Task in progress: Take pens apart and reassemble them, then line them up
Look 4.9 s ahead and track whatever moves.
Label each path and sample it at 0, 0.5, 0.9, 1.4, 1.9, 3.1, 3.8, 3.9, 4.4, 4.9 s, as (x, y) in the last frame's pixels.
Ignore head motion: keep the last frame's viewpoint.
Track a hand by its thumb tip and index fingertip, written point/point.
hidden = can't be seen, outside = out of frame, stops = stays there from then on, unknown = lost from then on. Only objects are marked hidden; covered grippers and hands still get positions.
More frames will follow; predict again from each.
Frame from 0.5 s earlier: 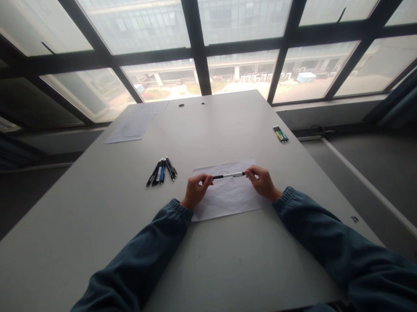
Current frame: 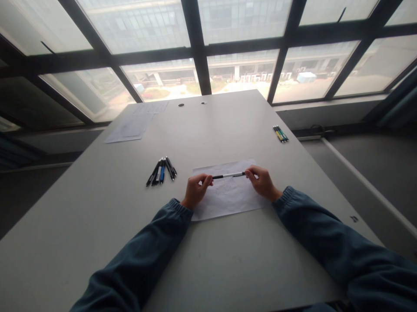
left hand: (212, 177)/(212, 185) (212, 176)/(212, 185) (212, 176)/(212, 186) (212, 176)/(211, 186) (212, 176)/(211, 187) (217, 182)/(214, 177) stops
right hand: (246, 172)/(248, 178) (246, 171)/(248, 179) (246, 171)/(248, 179) (246, 171)/(247, 179) (246, 171)/(248, 179) (241, 175)/(240, 180) (240, 177)/(237, 176) (241, 176)/(237, 175) (242, 173)/(240, 172) (239, 178)/(238, 176)

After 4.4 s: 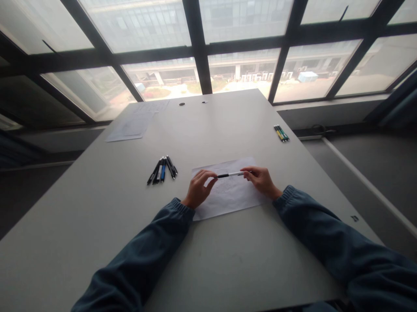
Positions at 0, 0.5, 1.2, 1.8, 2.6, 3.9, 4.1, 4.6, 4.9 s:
left hand: (217, 180)/(217, 178) (217, 180)/(216, 179) (219, 182)/(217, 174) (218, 180)/(217, 179) (219, 181)/(218, 180) (217, 180)/(216, 184) (217, 181)/(214, 187) (216, 178)/(218, 175) (217, 179)/(219, 176)
right hand: (243, 173)/(241, 172) (240, 177)/(239, 175) (241, 176)/(241, 176) (241, 177)/(241, 176) (240, 179)/(238, 179) (240, 180)/(238, 179) (240, 180)/(238, 179) (241, 177)/(239, 176) (242, 177)/(239, 175)

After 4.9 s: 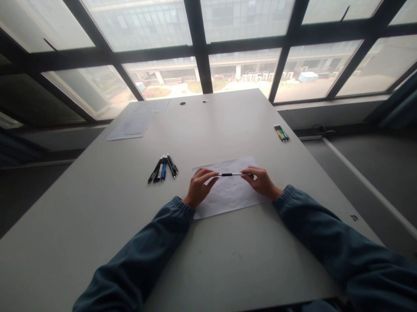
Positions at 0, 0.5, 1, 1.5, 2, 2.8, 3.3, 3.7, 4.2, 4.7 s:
clear pen barrel with black grip: (237, 174) (250, 161) (242, 163) (237, 169) stops
thin ink refill: (219, 175) (217, 168) (223, 174) (228, 181) (227, 179) (240, 175) (237, 179) stops
left hand: (218, 178)/(219, 175) (211, 172)/(212, 172) (217, 177)/(218, 176) (222, 183)/(223, 183) (221, 182)/(222, 181) (221, 182)/(222, 182) (221, 184)/(223, 183) (220, 181)/(223, 177) (216, 178)/(217, 177) (212, 178)/(218, 173)
right hand: (242, 176)/(240, 175) (254, 163)/(252, 161) (246, 164)/(244, 162) (240, 168)/(240, 169) (239, 170)/(236, 169) (244, 175)/(244, 177) (242, 179)/(241, 181) (242, 179)/(241, 180) (242, 176)/(243, 179) (242, 175)/(243, 180)

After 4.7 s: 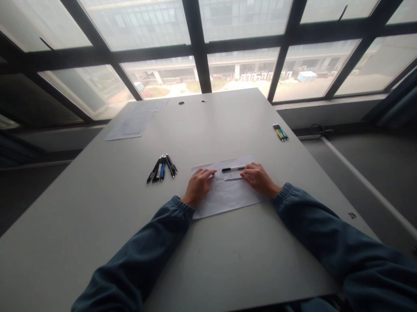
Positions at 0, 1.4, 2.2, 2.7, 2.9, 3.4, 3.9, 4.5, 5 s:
left hand: (211, 177)/(217, 172) (216, 178)/(217, 178) (216, 177)/(217, 177) (217, 178)/(218, 178) (218, 179)/(219, 179) (220, 181)/(221, 181) (221, 182)/(222, 179) (214, 175)/(214, 171) (215, 177)/(215, 176)

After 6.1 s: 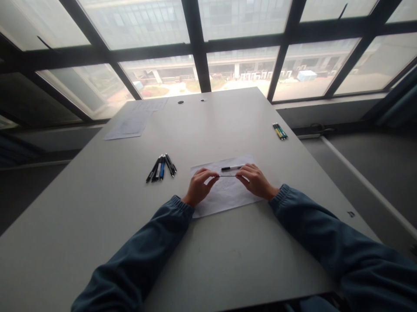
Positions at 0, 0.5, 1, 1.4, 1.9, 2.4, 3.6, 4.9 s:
thin ink refill: (230, 176) (230, 176) (229, 178) (228, 179) (228, 177) (227, 175) (222, 170) hidden
right hand: (237, 176)/(237, 179) (237, 177)/(237, 179) (236, 178)/(236, 181) (236, 178)/(234, 179) (240, 169)/(235, 165) (240, 169)/(238, 169) (245, 167)/(241, 167) (237, 174)/(233, 174)

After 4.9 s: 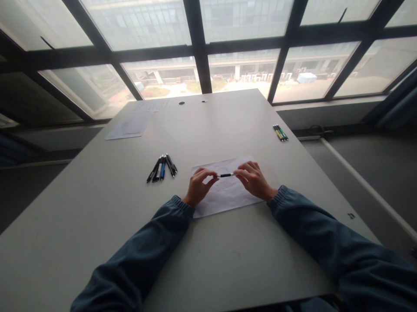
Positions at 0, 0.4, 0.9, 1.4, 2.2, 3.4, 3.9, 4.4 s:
left hand: (219, 179)/(217, 176) (219, 179)/(217, 178) (220, 181)/(218, 178) (221, 182)/(219, 178) (221, 183)/(220, 179) (219, 180)/(216, 182) (221, 181)/(219, 174) (217, 178)/(214, 186)

